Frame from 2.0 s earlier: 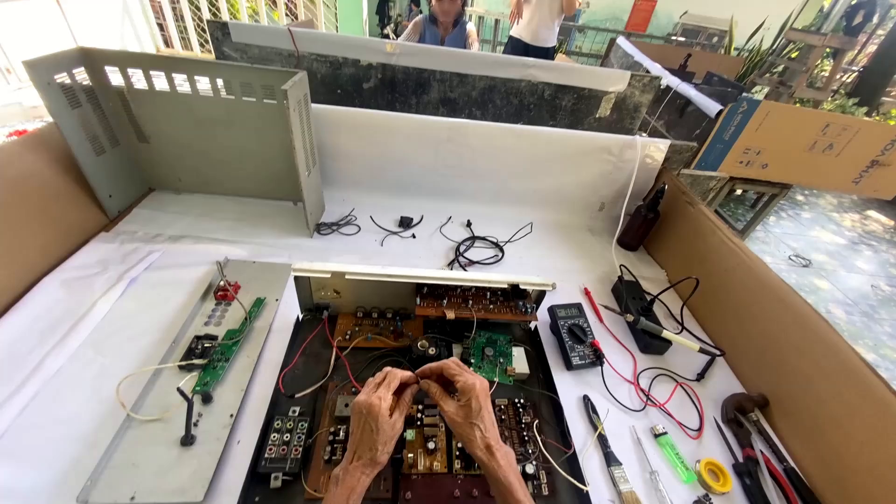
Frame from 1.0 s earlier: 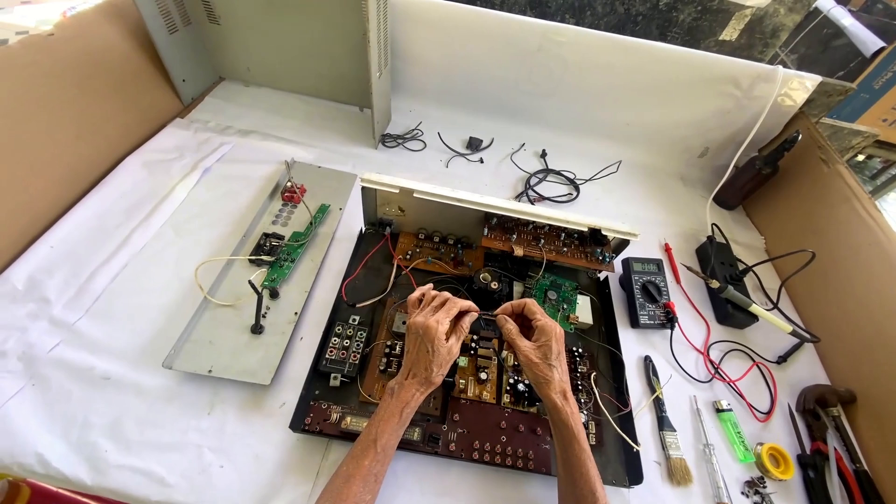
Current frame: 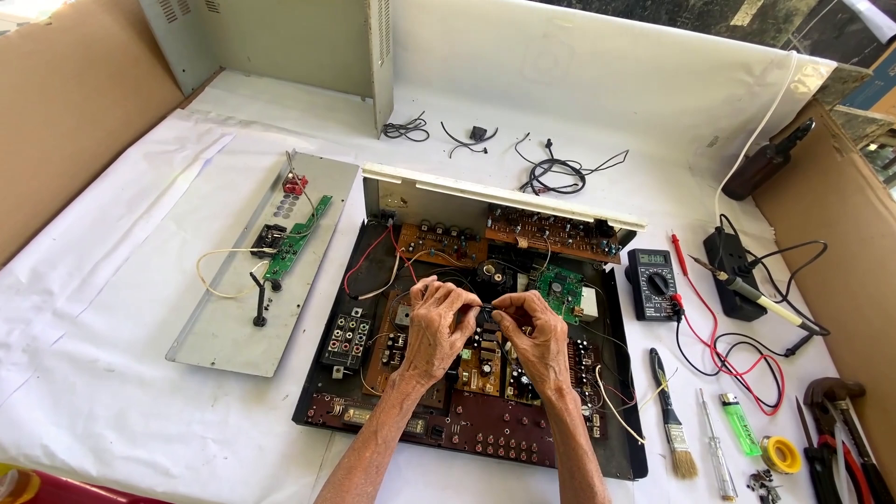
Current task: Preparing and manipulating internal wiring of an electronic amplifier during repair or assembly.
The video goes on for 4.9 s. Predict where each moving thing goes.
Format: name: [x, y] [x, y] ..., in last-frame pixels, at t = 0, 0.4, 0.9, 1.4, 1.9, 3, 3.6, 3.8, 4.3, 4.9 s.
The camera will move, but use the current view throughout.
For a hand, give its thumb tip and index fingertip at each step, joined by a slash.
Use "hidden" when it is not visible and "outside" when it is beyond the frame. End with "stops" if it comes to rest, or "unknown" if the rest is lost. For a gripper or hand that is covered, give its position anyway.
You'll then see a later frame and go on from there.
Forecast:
red wire: [405, 260] [405, 260] [405, 260] [405, 260] [405, 260] [405, 260] [405, 260] [405, 260] [439, 271] [423, 270]
dark blue wire: [487, 307] [486, 309] [490, 312] [485, 307] [486, 304] [477, 302] [477, 301] [482, 304] [480, 300] [476, 291]
left hand: [476, 305]/[477, 309] [474, 308]/[477, 313] [481, 310]/[482, 315] [473, 301]/[473, 310] [473, 300]/[474, 308] [468, 299]/[471, 300] [476, 301]/[476, 303] [480, 304]/[478, 306] [472, 299]/[473, 310] [454, 285]/[463, 290]
right hand: [494, 312]/[497, 306] [491, 314]/[491, 313] [496, 322]/[490, 322] [488, 317]/[492, 312] [496, 308]/[494, 308] [499, 312]/[497, 312] [572, 331]/[574, 310] [492, 330]/[496, 306] [513, 309]/[492, 307] [483, 326]/[470, 309]

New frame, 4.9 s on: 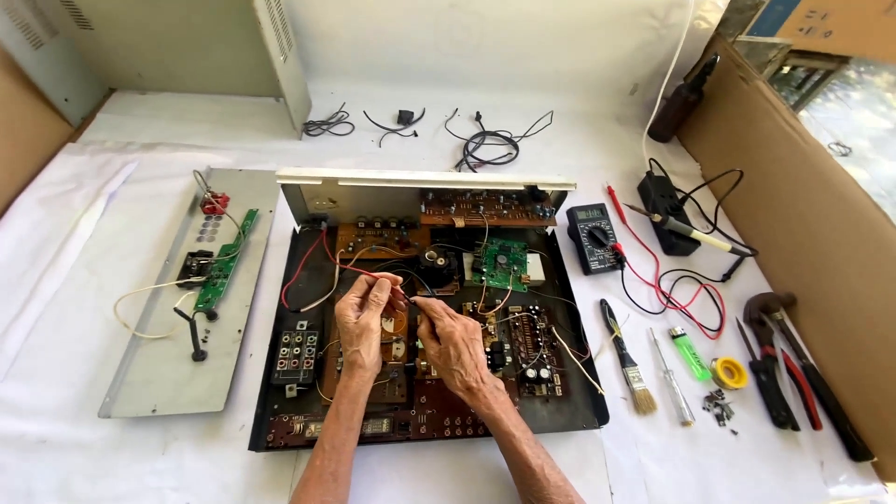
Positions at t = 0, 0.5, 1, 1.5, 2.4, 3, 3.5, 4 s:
red wire: [357, 270] [352, 269] [343, 273] [303, 264] [327, 270] [327, 276] [339, 281] [333, 283]
left hand: [387, 280]/[398, 282] [378, 275]/[393, 285] [361, 279]/[378, 289] [305, 266]/[325, 267] [355, 282]/[364, 286] [360, 279]/[361, 274] [360, 287]/[366, 283] [354, 287]/[362, 290]
right hand: [425, 314]/[409, 300] [406, 331]/[397, 340] [394, 340]/[388, 352] [380, 384]/[350, 377] [727, 191]/[728, 191] [505, 185]/[512, 160] [377, 308]/[377, 304] [374, 314]/[378, 312]

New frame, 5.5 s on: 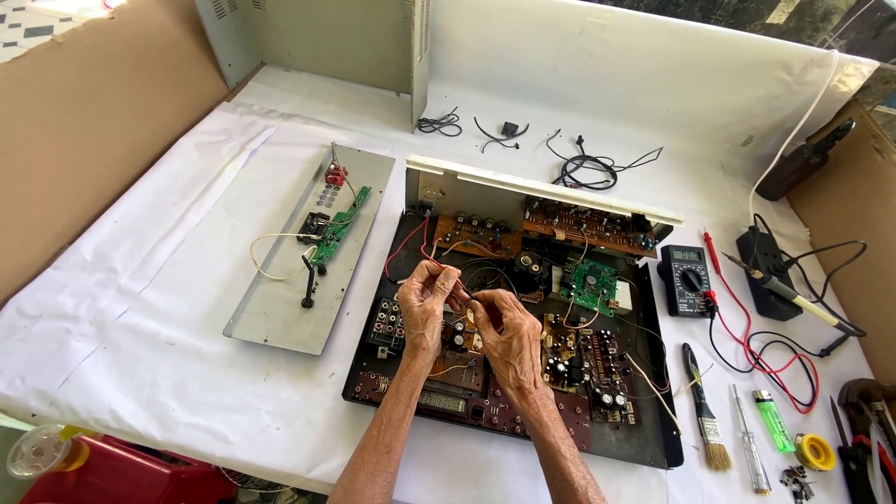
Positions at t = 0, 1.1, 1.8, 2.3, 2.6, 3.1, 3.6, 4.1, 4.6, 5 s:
red wire: [435, 262] [418, 258] [421, 262] [437, 260] [442, 264] [453, 282] [444, 251] stops
left hand: [456, 268]/[460, 273] [440, 263]/[443, 273] [449, 268]/[447, 276] [462, 274]/[464, 272] [468, 275]/[468, 274] [482, 284]/[473, 278] [490, 295]/[492, 292] [475, 284]/[476, 286] stops

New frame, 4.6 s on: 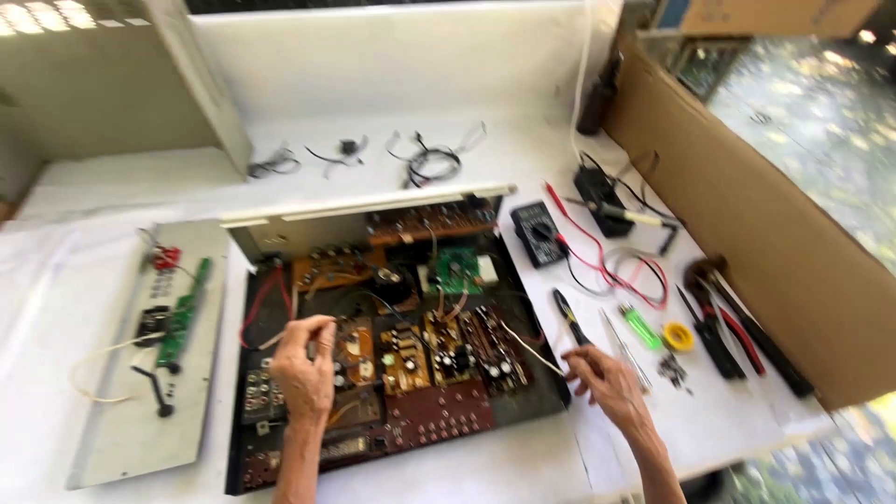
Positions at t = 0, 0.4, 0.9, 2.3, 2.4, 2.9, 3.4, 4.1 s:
white wire: [532, 350] [532, 349] [516, 319] [422, 291] [424, 291] [424, 292] [421, 297] [421, 302]
thin dark green wire: [337, 316] [336, 313] [334, 316] [337, 318] [336, 319] [336, 319] [335, 318] [353, 329]
left hand: [330, 325]/[329, 323] [331, 323]/[331, 319] [325, 322]/[328, 322] [330, 322]/[332, 322] [328, 322]/[332, 322] [330, 323]/[333, 321] [329, 325]/[331, 318] [348, 332]/[351, 331]
right hand: [572, 360]/[563, 361] [562, 355]/[561, 345] [552, 289]/[556, 274] [386, 319]/[377, 316] [387, 320]/[377, 319] [386, 320]/[375, 319] [382, 329]/[375, 325] [355, 349]/[354, 342]

